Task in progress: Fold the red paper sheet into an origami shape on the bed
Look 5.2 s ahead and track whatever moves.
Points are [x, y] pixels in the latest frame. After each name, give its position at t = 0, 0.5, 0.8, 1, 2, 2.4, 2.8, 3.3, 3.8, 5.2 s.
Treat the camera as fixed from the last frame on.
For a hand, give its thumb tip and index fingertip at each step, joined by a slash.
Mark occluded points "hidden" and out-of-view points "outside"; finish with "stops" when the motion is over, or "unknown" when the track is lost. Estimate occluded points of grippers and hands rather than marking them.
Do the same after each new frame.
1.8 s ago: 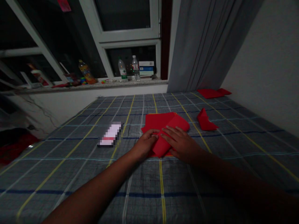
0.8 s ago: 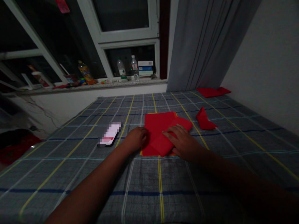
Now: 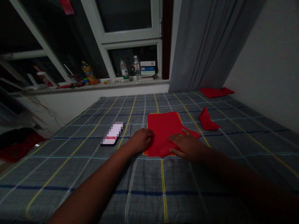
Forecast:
red origami paper sheet: [174, 141] [173, 139] [173, 135] [172, 135] [170, 135] [171, 133] [176, 130] [173, 129] [168, 130] [162, 130]
left hand: [151, 138]/[156, 135] [152, 137]/[158, 134] [153, 139]/[158, 133] [160, 146]/[156, 136] [154, 146]/[155, 136] [157, 148]/[157, 137] [157, 149]/[159, 138] [152, 143]/[154, 135] [152, 141]/[156, 136] [151, 144]/[154, 135]
right hand: [171, 150]/[168, 140] [170, 140]/[168, 135] [172, 135]/[167, 130] [168, 136]/[165, 131] [173, 148]/[164, 139] [172, 143]/[163, 134] [170, 143]/[161, 136] [164, 135]/[170, 128] [175, 134]/[170, 124] [168, 144]/[164, 136]

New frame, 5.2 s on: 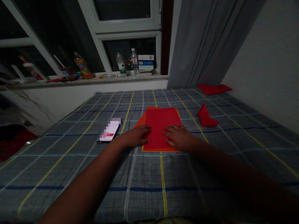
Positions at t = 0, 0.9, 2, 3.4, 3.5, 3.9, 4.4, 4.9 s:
left hand: [149, 141]/[152, 132] [151, 146]/[156, 136] [157, 143]/[158, 137] [157, 137]/[157, 134] [155, 135]/[156, 133] [153, 135]/[154, 131] [147, 134]/[153, 131] [145, 136]/[152, 130]
right hand: [166, 140]/[162, 133] [163, 141]/[159, 132] [163, 141]/[159, 132] [177, 127]/[174, 127] [175, 128]/[172, 129] [173, 126]/[171, 128] [174, 139]/[170, 128] [175, 144]/[171, 128]

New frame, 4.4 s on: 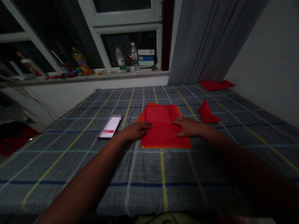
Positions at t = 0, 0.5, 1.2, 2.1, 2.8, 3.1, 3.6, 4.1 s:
red origami paper sheet: [159, 122] [159, 123] [160, 121] [162, 118] [163, 117] [163, 117] [162, 120] [161, 119]
left hand: [147, 130]/[153, 128] [146, 133]/[153, 127] [157, 136]/[158, 130] [160, 139]/[160, 133] [159, 139]/[161, 136] [158, 140]/[161, 136] [158, 141]/[160, 137] [157, 135]/[159, 134]
right hand: [174, 136]/[171, 124] [175, 141]/[171, 125] [169, 138]/[166, 133] [172, 135]/[171, 133] [168, 138]/[163, 134] [175, 135]/[169, 131] [189, 124]/[188, 127] [168, 133]/[166, 130]

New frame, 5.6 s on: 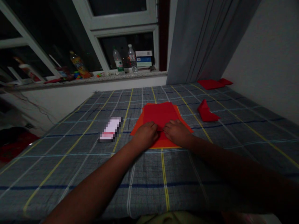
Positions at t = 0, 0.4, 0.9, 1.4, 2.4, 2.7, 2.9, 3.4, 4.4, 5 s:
left hand: [157, 133]/[157, 131] [159, 132]/[157, 131] [157, 132]/[156, 132] [157, 133]/[156, 132] [159, 133]/[158, 132] [160, 134]/[158, 133] [159, 134]/[158, 134] [155, 133]/[154, 130] [141, 124]/[140, 123] [162, 131]/[159, 131]
right hand: [165, 132]/[166, 132] [165, 132]/[166, 132] [166, 132]/[166, 132] [166, 132]/[166, 132] [164, 133]/[164, 133] [164, 133]/[165, 133] [163, 133]/[164, 134] [164, 132]/[164, 132] [170, 124]/[169, 124] [163, 132]/[165, 133]

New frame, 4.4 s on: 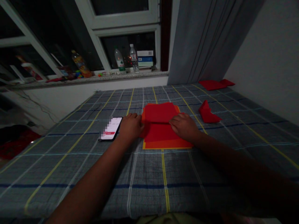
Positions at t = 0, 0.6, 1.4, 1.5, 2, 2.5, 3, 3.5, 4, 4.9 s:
left hand: [142, 124]/[141, 123] [162, 132]/[159, 131] [141, 123]/[140, 122] [147, 124]/[145, 122] [161, 133]/[159, 132] [162, 134]/[161, 132] [157, 132]/[156, 131] [158, 133]/[157, 131] [158, 133]/[157, 133] [155, 132]/[154, 131]
right hand: [171, 125]/[170, 124] [164, 132]/[166, 134] [171, 124]/[169, 124] [170, 126]/[168, 125] [166, 130]/[166, 131] [167, 129]/[168, 131] [171, 124]/[172, 126] [168, 128]/[167, 127] stops

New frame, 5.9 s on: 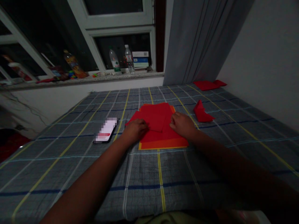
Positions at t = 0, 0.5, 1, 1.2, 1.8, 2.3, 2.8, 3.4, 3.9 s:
red origami paper sheet: [152, 119] [154, 123] [155, 124] [155, 124] [155, 123] [156, 123] stops
left hand: [147, 130]/[149, 129] [140, 132]/[147, 134] [139, 132]/[145, 134] [144, 131]/[147, 131] [146, 129]/[142, 122] [145, 126]/[143, 119] [144, 125]/[147, 117] [143, 124]/[145, 120] [144, 125]/[147, 121]
right hand: [172, 123]/[173, 122] [171, 125]/[165, 122] [170, 126]/[166, 126] [170, 127]/[166, 126] [157, 142]/[153, 129] [156, 143]/[153, 134] [155, 145]/[155, 132] [158, 135]/[154, 132] [157, 137]/[153, 136]

